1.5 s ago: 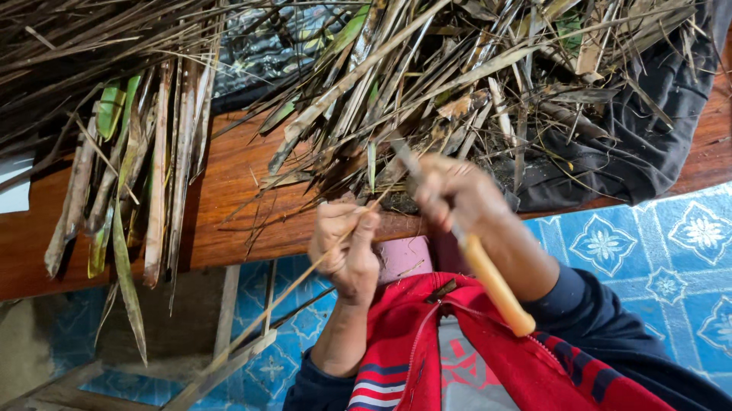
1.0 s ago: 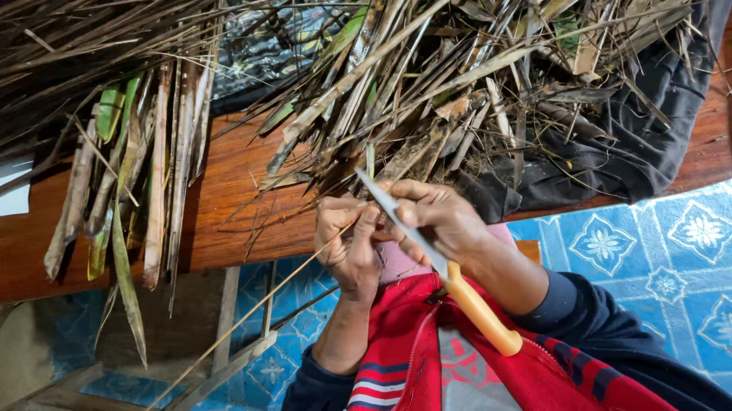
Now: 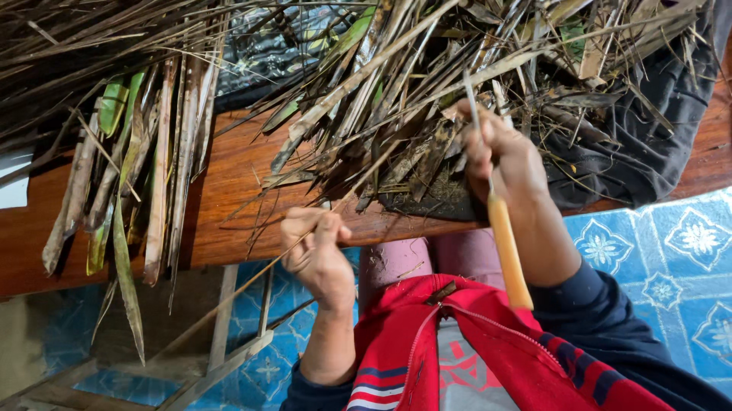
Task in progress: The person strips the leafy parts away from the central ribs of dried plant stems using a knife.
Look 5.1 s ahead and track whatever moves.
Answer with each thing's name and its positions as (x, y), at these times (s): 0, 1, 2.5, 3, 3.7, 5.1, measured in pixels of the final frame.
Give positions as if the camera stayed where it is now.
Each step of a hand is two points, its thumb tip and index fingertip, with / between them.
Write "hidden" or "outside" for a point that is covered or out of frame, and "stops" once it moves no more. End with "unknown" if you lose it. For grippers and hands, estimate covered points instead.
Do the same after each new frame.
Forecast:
knife with orange handle: (495, 196) (453, 253) (456, 255) (452, 273) (470, 272) (483, 213)
thin stripped leaf rib: (272, 263) (285, 265) (277, 288) (311, 290) (331, 276) (371, 214)
left hand: (333, 210)/(334, 226) (357, 203)/(355, 218) (379, 210)/(371, 211) (379, 202)/(369, 202) (381, 211)/(372, 210) (373, 227)/(371, 228)
right hand: (469, 136)/(453, 111) (425, 190)/(415, 152) (416, 196)/(401, 182) (406, 218)/(385, 185) (423, 211)/(397, 178) (448, 159)/(426, 131)

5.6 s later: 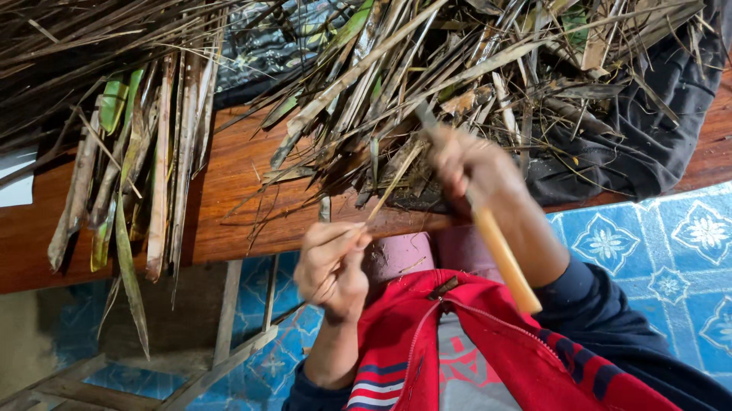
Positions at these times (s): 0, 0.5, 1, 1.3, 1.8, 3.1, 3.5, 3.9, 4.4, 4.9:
knife with orange handle: (478, 208) (466, 256) (480, 131) (447, 141) (417, 191) stops
thin stripped leaf rib: (366, 223) (344, 320) (220, 144) (315, 58) hidden hidden hidden hidden hidden hidden
left hand: (370, 233)/(362, 234) (387, 229)/(396, 226) (346, 213)/(342, 198) (389, 181)/(390, 159) (448, 176)/(440, 145) (354, 240)/(340, 221) (349, 271)/(343, 259) (308, 235)/(311, 234) (330, 215)/(324, 222) (326, 208)/(312, 199)
right hand: (446, 155)/(429, 134) (421, 202)/(396, 181) (497, 68)/(507, 32) (464, 91)/(503, 38) (474, 209)/(471, 195) (614, 192)/(604, 186) (477, 272)/(477, 270) (444, 218)/(443, 220) (447, 203)/(453, 203) (446, 185)/(457, 187)

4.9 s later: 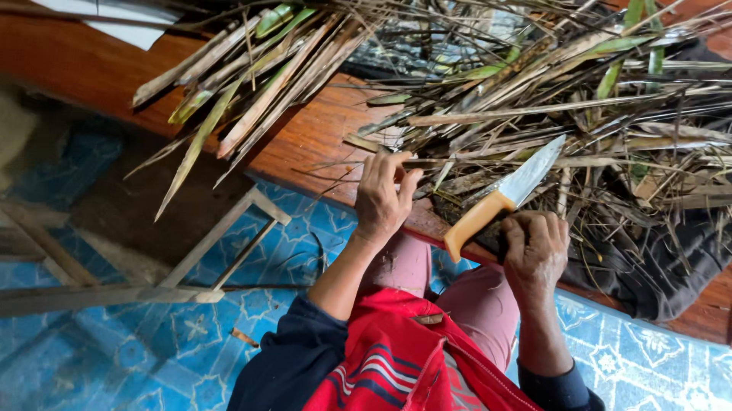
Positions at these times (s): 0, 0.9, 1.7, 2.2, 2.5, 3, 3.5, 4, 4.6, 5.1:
long brown dried palm leaf: (274, 86) (294, 59) (397, 108) (516, 168) (560, 182) (419, 68) (710, 102) outside (551, 63) (574, 83)
left hand: (421, 170)/(410, 159) (269, 124)/(260, 106) (402, 233)/(393, 210) (567, 310)/(572, 286) (628, 358)/(642, 331) (452, 297)/(468, 313) (492, 352)/(535, 359) (509, 242)/(537, 230) (452, 200)/(454, 183) (452, 205)/(454, 186)
right hand: (507, 218)/(515, 225) (492, 217)/(504, 202) (446, 233)/(477, 197) (476, 234)/(469, 204) (460, 232)/(474, 195) (459, 228)/(476, 196) (452, 226)/(478, 197) (455, 233)/(476, 213) (451, 225)/(476, 195) (450, 224)/(474, 195)

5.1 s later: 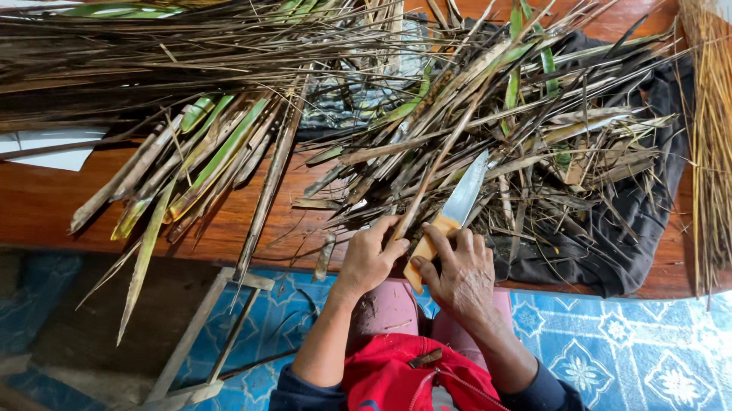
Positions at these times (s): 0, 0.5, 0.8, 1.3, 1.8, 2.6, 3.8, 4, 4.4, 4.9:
knife with orange handle: (450, 220) (450, 220) (450, 220) (450, 220) (450, 220) (450, 220) (465, 213) (494, 228) (524, 255) (467, 269)
long brown dried palm leaf: (460, 128) (456, 134) (457, 133) (456, 133) (457, 134) (456, 132) (427, 203) (419, 199) (432, 183) (478, 156)
left hand: (408, 242)/(405, 222) (406, 242)/(404, 225) (406, 242)/(405, 225) (407, 242)/(405, 224) (407, 243)/(405, 225) (409, 244)/(406, 224) (416, 244)/(425, 228) stops
right hand: (412, 260)/(426, 225) (413, 260)/(427, 225) (413, 260)/(428, 225) (413, 260)/(428, 226) (414, 261)/(428, 227) (414, 262)/(427, 227) (445, 246)/(486, 196) (509, 277)/(505, 223) (515, 282)/(521, 240) (464, 252)/(456, 238)

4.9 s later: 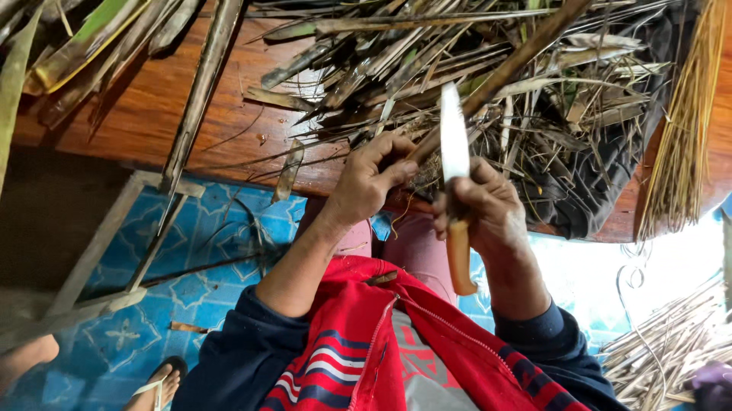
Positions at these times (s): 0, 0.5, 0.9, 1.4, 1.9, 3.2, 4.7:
knife with orange handle: (457, 200) (444, 213) (453, 224) (464, 237) (463, 244) (442, 192) (723, 219)
long brown dried palm leaf: (515, 63) (542, 71) (580, 82) (572, 65) (585, 98) (538, 80) (441, 109)
left hand: (417, 163)/(419, 150) (412, 170)/(422, 177) (421, 185)/(426, 194) (428, 170)/(449, 160) (425, 188)/(446, 179) (388, 162)/(374, 115) (113, 70)/(122, 48)
right hand: (463, 182)/(453, 163) (438, 188)/(434, 137) (443, 208)/(440, 151) (452, 215)/(445, 162) (451, 228)/(443, 176) (438, 167)/(453, 123) outside

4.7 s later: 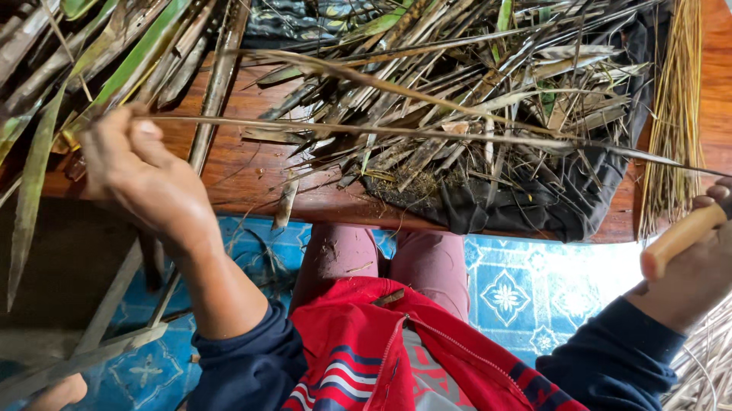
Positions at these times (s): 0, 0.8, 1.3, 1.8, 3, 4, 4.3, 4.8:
knife with orange handle: (718, 211) (500, 224) (539, 192) hidden (564, 171) (468, 157) (473, 200) (492, 177)
long brown dried palm leaf: (423, 134) (509, 89) (486, 95) (382, 58) (403, 110) stops
left hand: (132, 130)/(139, 111) (349, 46)/(332, 29) (316, 84)/(293, 35) (331, 98)/(316, 80) (349, 111)/(334, 72) (202, 138)/(209, 97) (377, 178)/(389, 160) (435, 228)/(425, 183)
right hand: outside (498, 200)/(506, 167) (541, 173)/(528, 144) unknown

